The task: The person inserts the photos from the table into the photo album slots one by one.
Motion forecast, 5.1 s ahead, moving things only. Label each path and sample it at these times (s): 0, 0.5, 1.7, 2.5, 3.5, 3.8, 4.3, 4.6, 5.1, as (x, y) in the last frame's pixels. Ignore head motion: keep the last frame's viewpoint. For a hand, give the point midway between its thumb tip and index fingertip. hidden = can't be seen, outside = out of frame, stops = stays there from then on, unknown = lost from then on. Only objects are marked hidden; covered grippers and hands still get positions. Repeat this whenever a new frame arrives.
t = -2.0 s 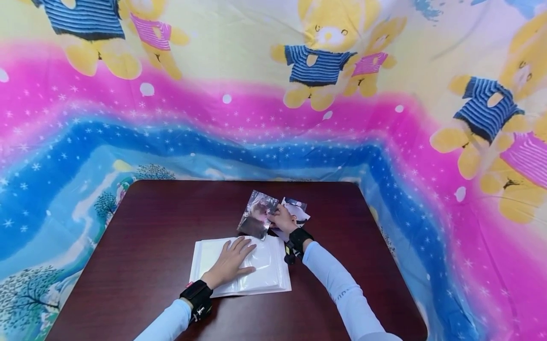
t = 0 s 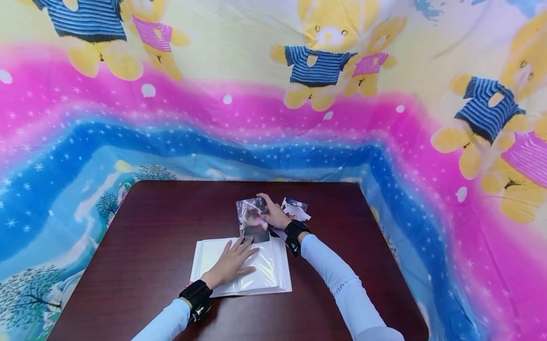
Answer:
dark glossy pet photo: (253, 221) (255, 233) (250, 257) hidden hidden hidden hidden hidden hidden
tabby cat photo: (293, 216) (293, 216) (293, 216) (293, 216) (288, 222) (289, 222) (289, 216) (278, 237) (261, 243)
left hand: (257, 260) (256, 272) (247, 259) (214, 254) (253, 275) (255, 276) (255, 262) (253, 248) (250, 248)
right hand: (259, 206) (261, 214) (255, 230) (258, 258) (301, 220) (306, 213) (304, 202) (289, 213) (274, 222)

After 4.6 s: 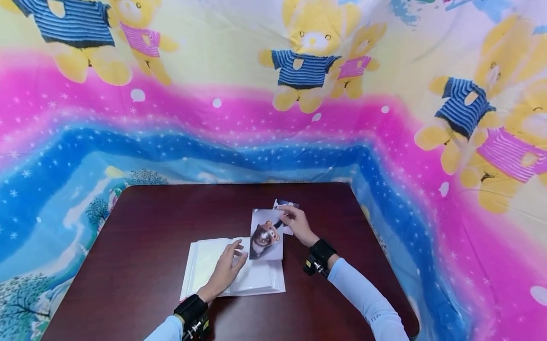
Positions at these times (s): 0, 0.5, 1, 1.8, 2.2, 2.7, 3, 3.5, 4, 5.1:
tabby cat photo: (267, 235) (252, 241) (257, 217) (250, 213) (252, 211) (251, 218) (249, 221) (248, 221) (248, 226) (248, 256)
left hand: (245, 248) (242, 249) (241, 252) (250, 258) (249, 259) (249, 258) (249, 258) (250, 258) (251, 259) (251, 280)
right hand: (279, 213) (265, 222) (269, 221) (261, 220) (263, 218) (263, 221) (263, 222) (260, 218) (255, 212) (254, 231)

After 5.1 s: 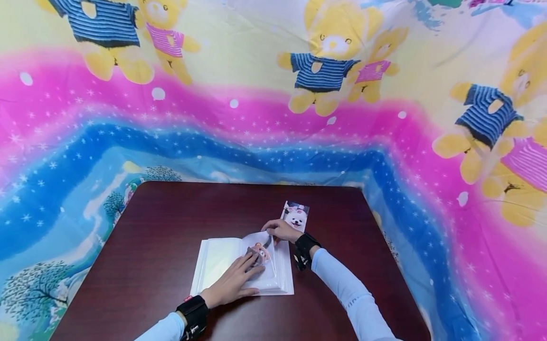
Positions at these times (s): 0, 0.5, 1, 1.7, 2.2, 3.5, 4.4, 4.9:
white dog photo: (294, 218) (294, 218) (294, 218) (294, 218) (294, 218) (284, 217) (266, 245) (272, 215)
left hand: (261, 281) (262, 278) (232, 240) (215, 259) (235, 257) (257, 250) (249, 250) (257, 258)
right hand: (265, 232) (266, 232) (236, 250) (268, 259) (302, 229) (290, 229) (277, 241) (284, 211)

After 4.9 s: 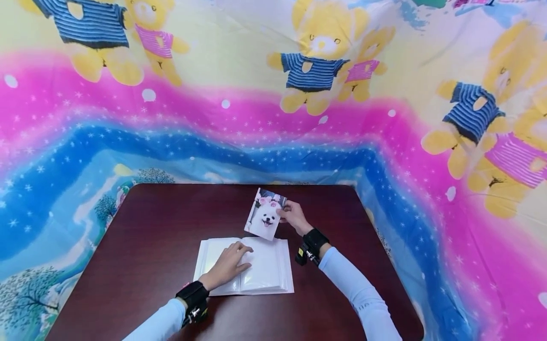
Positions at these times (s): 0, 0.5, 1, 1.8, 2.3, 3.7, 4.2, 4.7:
white dog photo: (265, 214) (261, 211) (261, 217) (262, 219) (261, 223) (260, 261) stops
left hand: (252, 258) (260, 263) (260, 262) (261, 261) (260, 260) (252, 272) (200, 260) (204, 243)
right hand: (278, 210) (273, 207) (273, 210) (274, 214) (267, 207) (265, 237) (272, 258) (268, 255)

